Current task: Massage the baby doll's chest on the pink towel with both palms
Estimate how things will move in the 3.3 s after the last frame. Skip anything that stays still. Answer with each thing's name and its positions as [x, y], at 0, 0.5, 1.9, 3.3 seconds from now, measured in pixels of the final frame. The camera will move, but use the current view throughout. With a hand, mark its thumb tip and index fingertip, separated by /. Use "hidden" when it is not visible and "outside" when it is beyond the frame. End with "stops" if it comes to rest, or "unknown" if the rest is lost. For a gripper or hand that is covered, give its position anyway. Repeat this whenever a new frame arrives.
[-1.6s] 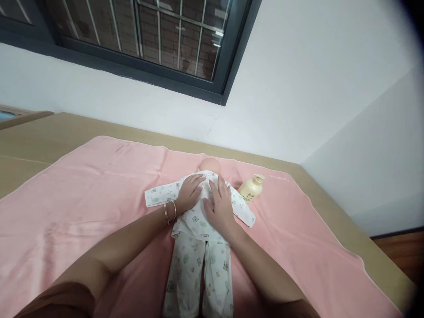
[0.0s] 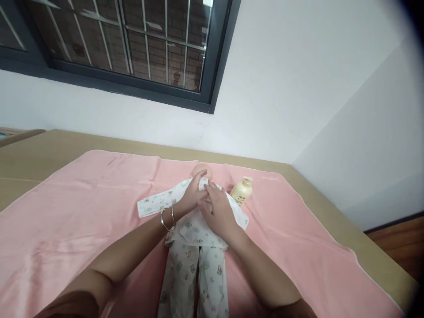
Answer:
left hand: [208, 190]/[207, 171] [229, 172]/[231, 173] [223, 184]/[231, 185] [227, 207]/[240, 190]
right hand: [200, 201]/[204, 185] [236, 185]/[238, 173] [234, 183]/[235, 176] [208, 243]/[207, 204]

